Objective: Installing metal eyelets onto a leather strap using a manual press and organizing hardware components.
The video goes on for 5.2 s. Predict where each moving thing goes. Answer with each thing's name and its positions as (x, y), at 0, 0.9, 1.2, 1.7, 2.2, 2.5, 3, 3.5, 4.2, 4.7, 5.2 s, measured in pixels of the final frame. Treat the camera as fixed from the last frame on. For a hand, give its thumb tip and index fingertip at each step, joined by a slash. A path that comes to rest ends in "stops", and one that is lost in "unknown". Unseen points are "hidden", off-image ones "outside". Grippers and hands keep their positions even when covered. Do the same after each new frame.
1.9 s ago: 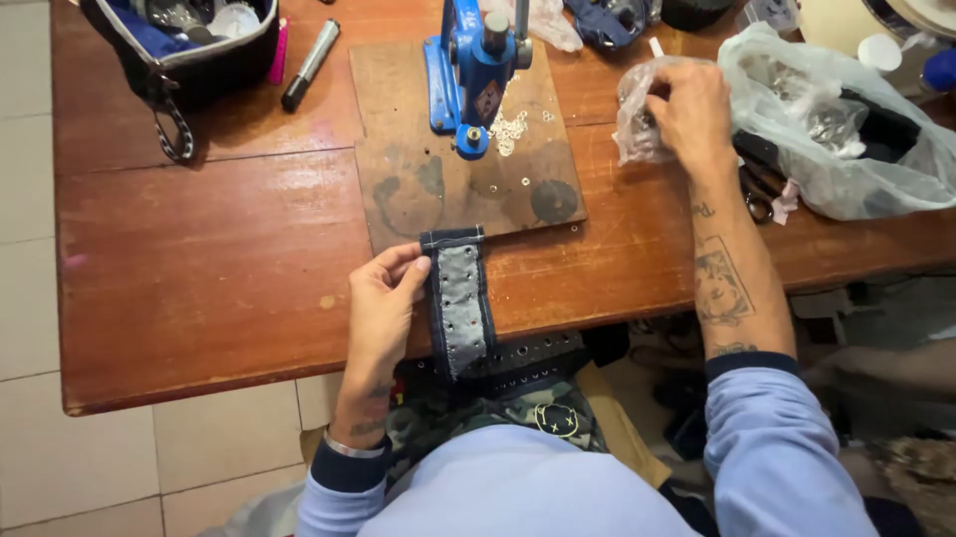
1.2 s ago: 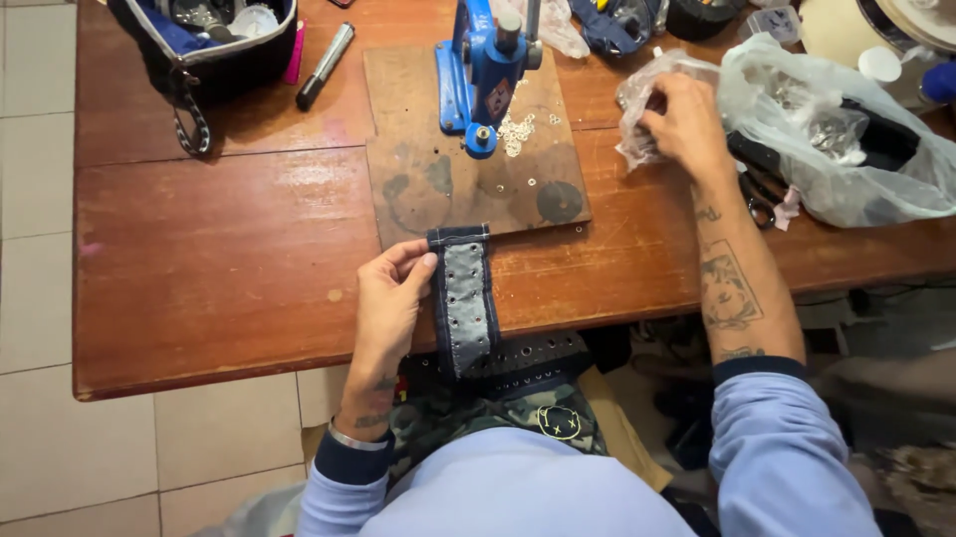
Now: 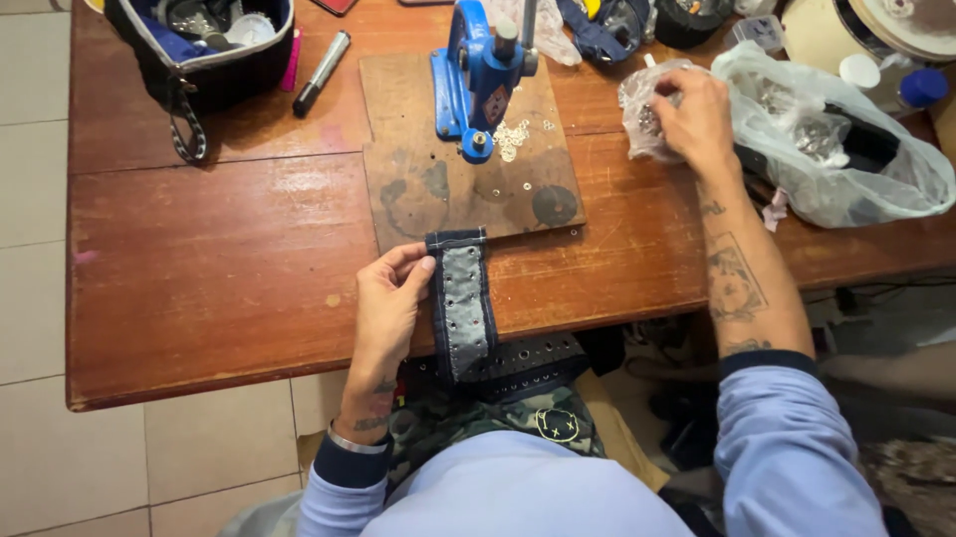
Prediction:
dark denim strap with eyelets: (463, 309) (468, 309) (466, 309) (478, 287) (481, 255) (485, 250) (479, 246) (479, 241) (481, 243) (487, 219) (491, 213)
left hand: (431, 261)/(435, 245) (437, 260)/(442, 247) (436, 260)/(442, 247) (457, 221)/(461, 208) (467, 140)/(469, 150) (467, 119)/(468, 137) (465, 115)/(464, 132) (468, 119)/(462, 135) (474, 132)/(477, 106) (488, 134)/(475, 106) (488, 133)/(475, 101)
right hand: (655, 100)/(659, 83) (516, 141)/(522, 124) (482, 143)/(486, 126) (509, 185)/(500, 172) (497, 141)/(493, 140) (503, 116)/(496, 116) (498, 115)/(496, 114) (495, 117)/(498, 117) (495, 131)/(499, 129) (570, 77)/(576, 72) (539, 102)/(537, 88)

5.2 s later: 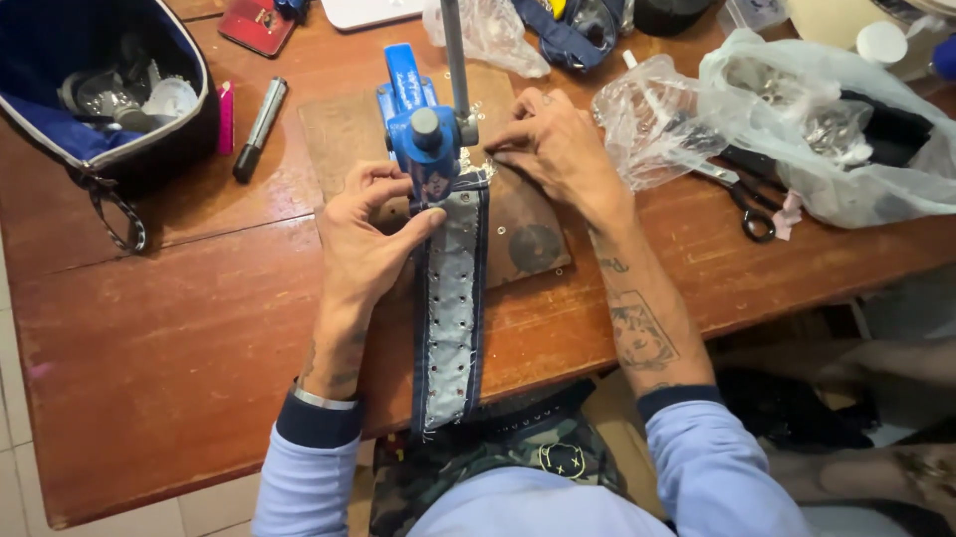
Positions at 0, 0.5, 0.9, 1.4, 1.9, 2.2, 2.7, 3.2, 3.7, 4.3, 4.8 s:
dark denim strap with eyelets: (451, 306) (450, 312) (445, 313) (441, 315) (436, 325) stops
left hand: (437, 216)/(418, 183) (435, 217)/(419, 188) (431, 219)/(420, 190) (431, 218)/(416, 193) (428, 224)/(411, 193) (421, 228)/(408, 197) (423, 228)/(411, 196) (432, 242)/(416, 203) stops
right hand: (497, 159)/(493, 144) (515, 189)/(507, 174) (548, 216)/(546, 196) (532, 287)/(519, 266) (454, 223)/(451, 207) (429, 215)/(430, 198) (427, 213)/(424, 192) (435, 223)/(439, 204) (432, 221)/(424, 200) (435, 223)/(431, 204) (466, 206)/(458, 157)

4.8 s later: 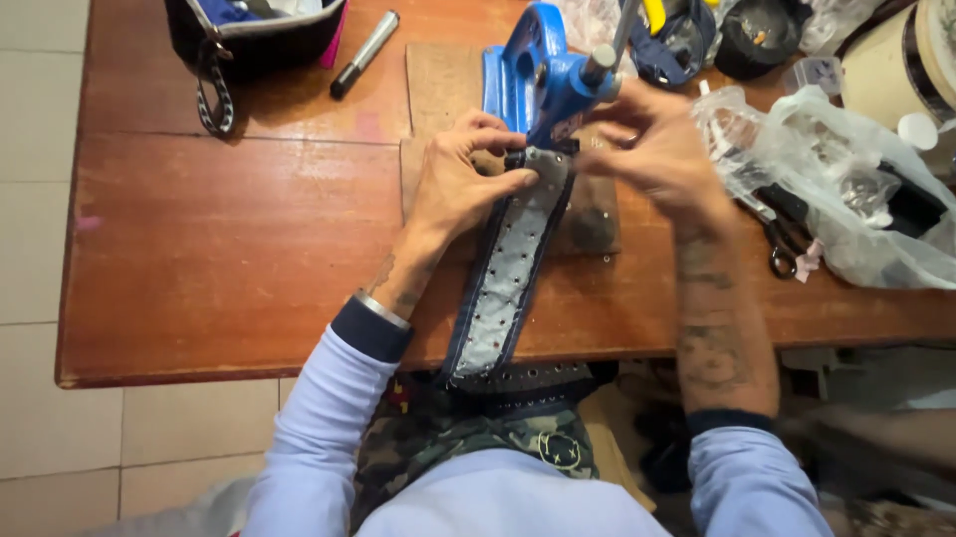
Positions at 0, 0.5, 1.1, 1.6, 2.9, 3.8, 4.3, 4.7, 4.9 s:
dark denim strap with eyelets: (506, 268) (504, 272) (500, 264) (499, 263) (500, 266) (521, 363) (526, 332) (538, 329) (555, 331)
metal lever of the blue press: (626, 27) (647, 19) (610, 181) (662, 100) (610, 14) hidden hidden hidden hidden
left hand: (529, 180)/(524, 142) (521, 179)/(515, 143) (522, 171)/(514, 136) (521, 169)/(512, 136) (497, 164)/(488, 134) (452, 342)/(464, 340) (479, 366)/(501, 363) (472, 354)/(493, 352) (497, 368)/(517, 365)
right hand: (579, 154)/(583, 108) outside (664, 374)/(614, 341) (705, 277)/(652, 266) (548, 170)/(551, 157) (595, 378)/(601, 378) (633, 325)/(608, 291) (607, 322)/(627, 286) (624, 316)/(648, 282)

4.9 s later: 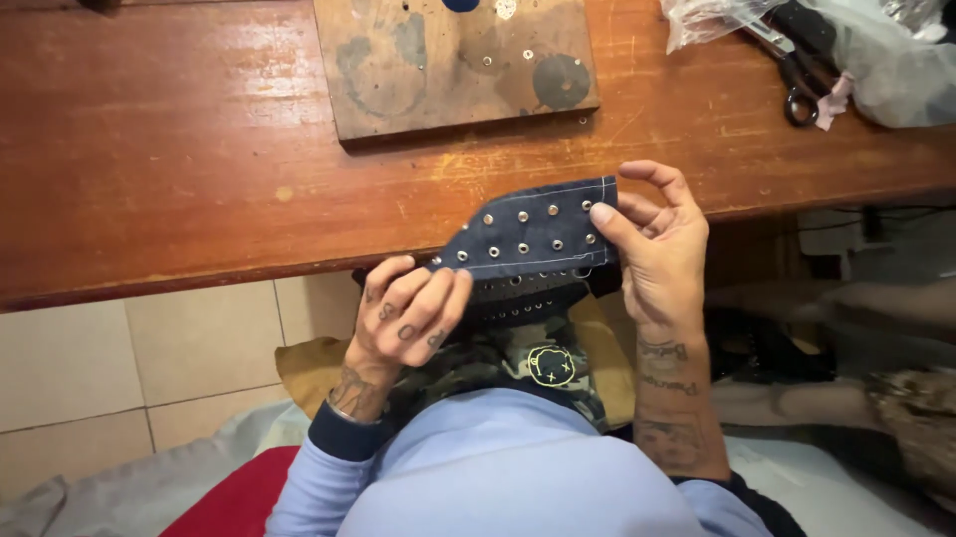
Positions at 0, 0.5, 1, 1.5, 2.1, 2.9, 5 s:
dark denim strap with eyelets: (515, 234) (583, 248) (572, 247) (571, 239) (633, 276) (402, 211) (432, 454)
left hand: (450, 282)/(468, 275) (580, 246)/(584, 220) (569, 230)/(575, 224) (545, 228)/(538, 203) (392, 435)/(426, 400) (212, 224)/(207, 228) outside
right hand: (599, 209)/(627, 165) (639, 184)/(650, 143) (636, 181)/(651, 139) (656, 178)/(684, 133) (942, 89)/outside (730, 133)/(772, 98) (515, 398)/(536, 283)

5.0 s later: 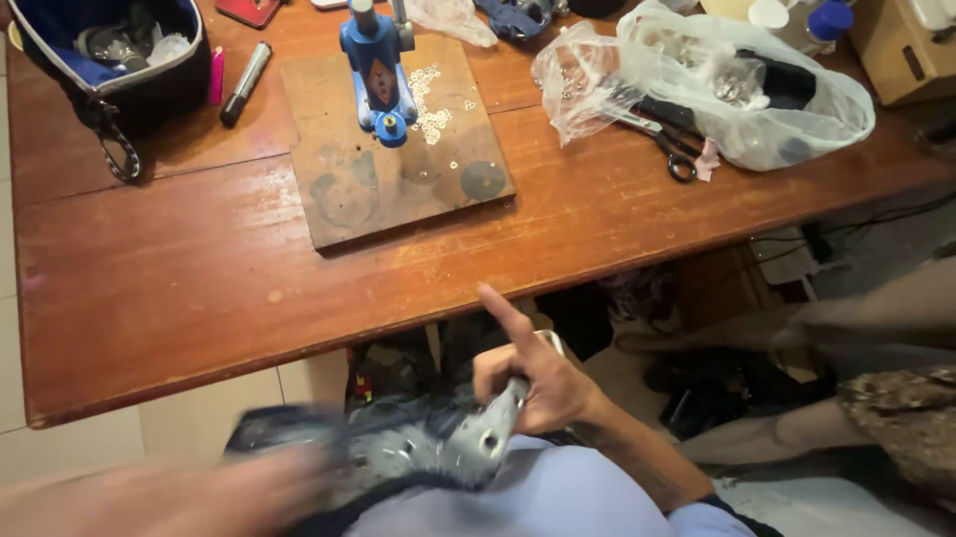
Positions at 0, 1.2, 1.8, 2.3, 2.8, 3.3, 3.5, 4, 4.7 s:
dark denim strap with eyelets: (396, 447) (808, 112) (791, 142) stops
pile of small metal washers: (430, 116) (430, 116) (430, 116) (430, 116) (426, 119) (436, 128) (429, 132) (428, 144) (421, 164)
small empty translucent plastic bag: (448, 18) (448, 18) (448, 18) outside outside stops
left hand: outside/(454, 479) (323, 287)/(313, 260) (377, 281)/(375, 261) (336, 283)/(331, 262) (337, 294)/(331, 274) (337, 294)/(328, 276) (332, 302)/(323, 286) (349, 272)/(343, 252) (446, 188)/(398, 145)
right hand: (478, 415)/(474, 312) (838, 123)/(863, 105) (483, 13)/outside outside (444, 112)/(419, 86) (463, 42)/(455, 77) (430, 82)/(435, 116) (446, 76)/(449, 114) (446, 157)/(430, 113)

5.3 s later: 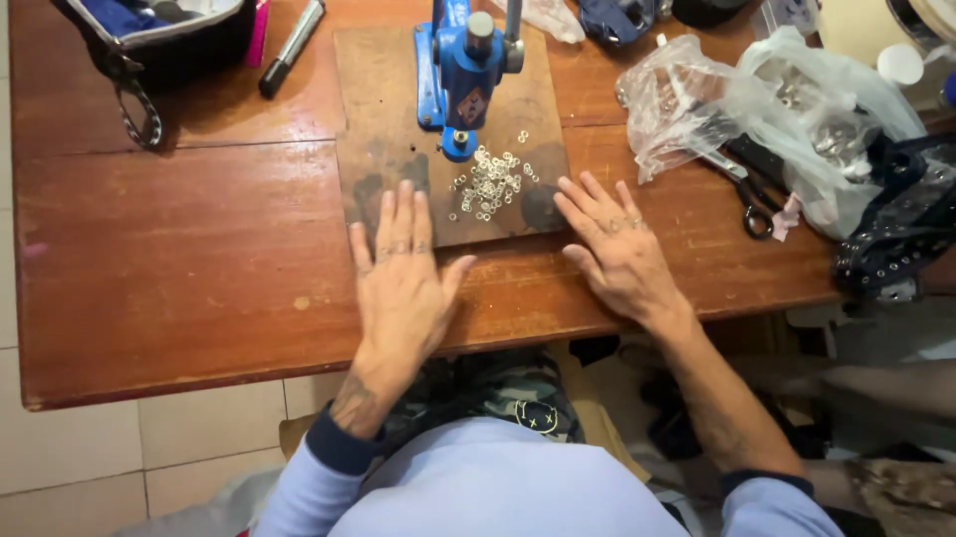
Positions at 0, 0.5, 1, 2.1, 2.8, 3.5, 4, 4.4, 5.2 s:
pile of small metal washers: (490, 182) (490, 182) (490, 182) (490, 182) (491, 186) (502, 184) (484, 190) (498, 219) (498, 219)
small empty translucent plastic bag: (547, 16) (547, 16) (547, 16) (547, 16) (547, 16) (547, 16) hidden hidden (598, 459)
left hand: (472, 250)/(419, 184) (455, 258)/(406, 201) (393, 275)/(387, 248) (400, 306)/(400, 283) (470, 189)/(464, 149) (489, 197)/(491, 140) (471, 218)/(456, 168) (407, 309)/(391, 254) (553, 308)/(555, 215)
right hand: (566, 240)/(561, 187) (581, 245)/(576, 204) (593, 204)/(589, 178) (563, 334)/(567, 325) (517, 192)/(517, 187) (521, 173)/(514, 125) (504, 213)/(502, 145) unknown

